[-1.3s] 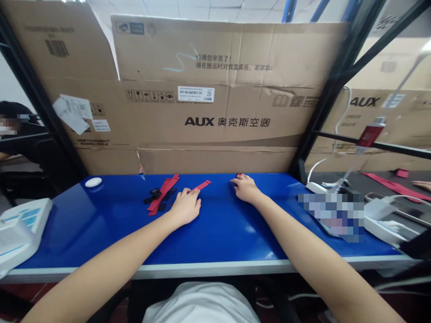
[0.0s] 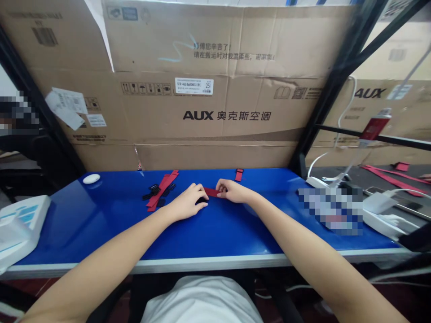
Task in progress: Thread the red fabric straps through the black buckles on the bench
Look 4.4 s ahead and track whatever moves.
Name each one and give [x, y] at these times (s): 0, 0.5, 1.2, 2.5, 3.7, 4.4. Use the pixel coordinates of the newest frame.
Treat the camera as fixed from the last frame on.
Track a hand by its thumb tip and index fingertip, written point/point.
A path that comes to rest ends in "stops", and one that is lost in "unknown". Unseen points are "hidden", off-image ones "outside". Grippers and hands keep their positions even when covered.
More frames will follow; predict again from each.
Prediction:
black plastic buckle: [201, 200] [192, 195] [202, 185] hidden hidden hidden
black plastic buckle: hidden hidden hidden [178, 199] [199, 189] [205, 189]
left hand: [209, 204]/[209, 202] [199, 201]/[195, 196] [202, 186]/[202, 181] [180, 206]/[181, 197] [210, 195]/[209, 189] [209, 189]/[207, 187]
right hand: [220, 195]/[218, 192] [215, 201]/[217, 197] [212, 187]/[213, 189] [211, 186]/[214, 189] [206, 189]/[207, 190] [208, 191]/[211, 190]

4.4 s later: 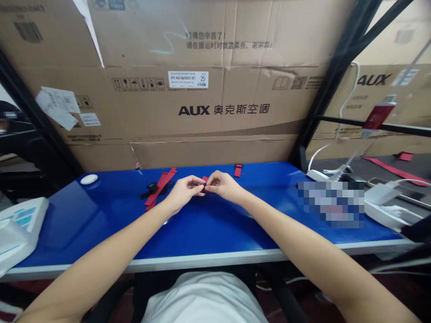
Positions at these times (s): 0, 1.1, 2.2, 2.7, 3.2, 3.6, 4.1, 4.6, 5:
red fabric strap: [205, 184] [203, 190] [200, 183] [199, 181] [196, 180] [198, 181] [199, 182] [198, 182] [202, 182]
black plastic buckle: [202, 187] [191, 181] hidden hidden hidden hidden hidden hidden hidden
left hand: [206, 186]/[205, 184] [192, 179]/[193, 176] [200, 174]/[200, 174] [201, 175]/[202, 173] [197, 172]/[198, 172] [200, 174]/[200, 172] [202, 176]/[202, 172] [201, 175]/[201, 173] [202, 177]/[199, 176]
right hand: [206, 188]/[209, 187] [209, 195]/[218, 193] [202, 182]/[205, 187] [201, 180]/[204, 185] [199, 181]/[201, 185] [200, 180]/[202, 185] [199, 179]/[201, 183] [200, 180]/[201, 184] [195, 187]/[199, 175]

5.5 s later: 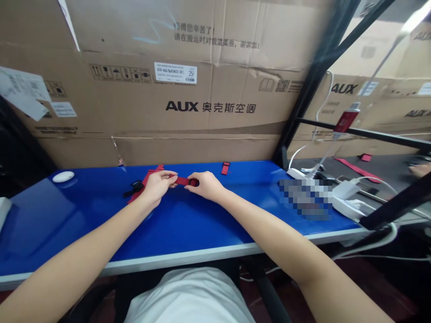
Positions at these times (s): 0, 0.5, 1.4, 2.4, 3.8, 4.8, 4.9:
red fabric strap: [184, 181] [195, 187] [189, 181] [189, 181] [232, 167] stops
red fabric strap: hidden hidden hidden [146, 184] [146, 173] [198, 191] [188, 190]
left hand: [181, 176]/[177, 175] [192, 197]/[197, 190] [189, 194]/[183, 182] [189, 194]/[183, 182] [140, 180]/[140, 179] [187, 185]/[193, 185] [174, 175]/[180, 174]
right hand: [187, 187]/[186, 181] [199, 185]/[199, 177] [190, 193]/[194, 177] unknown

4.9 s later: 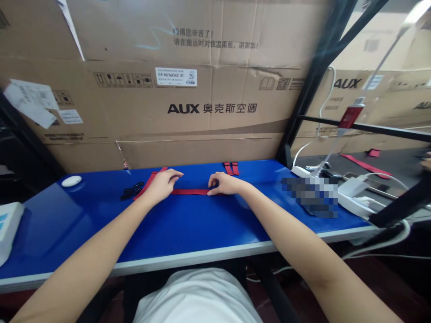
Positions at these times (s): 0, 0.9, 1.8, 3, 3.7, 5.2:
red fabric strap: [192, 191] [192, 187] [187, 179] [200, 177] [190, 182] [189, 180]
black plastic buckle: hidden [162, 181] [184, 181] hidden hidden hidden
black plastic buckle: hidden hidden hidden [152, 191] [182, 183] [185, 181]
left hand: [178, 177]/[184, 176] [167, 184]/[165, 180] [183, 180]/[186, 173] [156, 197]/[155, 191] [184, 181]/[184, 177] [184, 180]/[186, 176]
right hand: [209, 195]/[210, 188] [197, 188]/[193, 185] [188, 181]/[186, 175] [195, 171]/[199, 170] [191, 182]/[191, 182] [200, 179]/[192, 173]

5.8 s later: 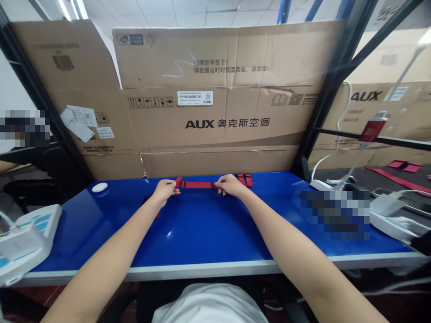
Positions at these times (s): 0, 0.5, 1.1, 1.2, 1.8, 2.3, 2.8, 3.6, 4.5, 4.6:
red fabric strap: [198, 185] [194, 187] [195, 188] [194, 187] [195, 186] [198, 186] [197, 189] [207, 192] [202, 191] [202, 191]
left hand: [181, 182]/[178, 184] [193, 175]/[189, 176] [197, 178]/[195, 177] [194, 176]/[192, 175] [198, 179]/[195, 176] [196, 179]/[191, 178] [194, 186]/[190, 187] [206, 204]/[211, 196] [201, 202]/[197, 192] [201, 203]/[197, 192]
right hand: [213, 185]/[217, 187] [195, 189]/[196, 191] [196, 187]/[198, 190] [195, 188]/[197, 191] [197, 186]/[199, 189] [192, 194]/[196, 179] [204, 195]/[202, 189] [220, 197]/[217, 187] unknown

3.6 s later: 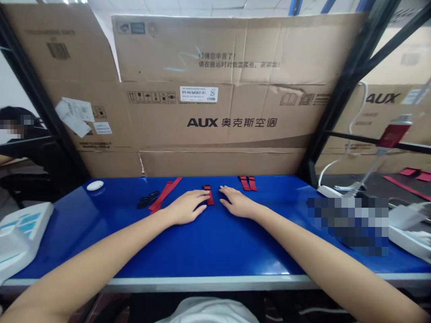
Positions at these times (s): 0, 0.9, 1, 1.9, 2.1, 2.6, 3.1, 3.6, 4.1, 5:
red fabric strap: [208, 195] [203, 193] [203, 193] [203, 193] [203, 193] [206, 191] [241, 181] stops
red fabric strap: [166, 193] [166, 193] [166, 193] [166, 193] [166, 193] [164, 192] [170, 193] [201, 203] [203, 204] [207, 208]
left hand: [206, 207]/[212, 199] [201, 205]/[197, 194] [201, 205]/[197, 194] [201, 204]/[195, 193] [200, 205]/[195, 193] [169, 193]/[161, 189] [169, 195]/[171, 192] [194, 201]/[201, 200] [174, 186]/[177, 185] [160, 194]/[156, 191]

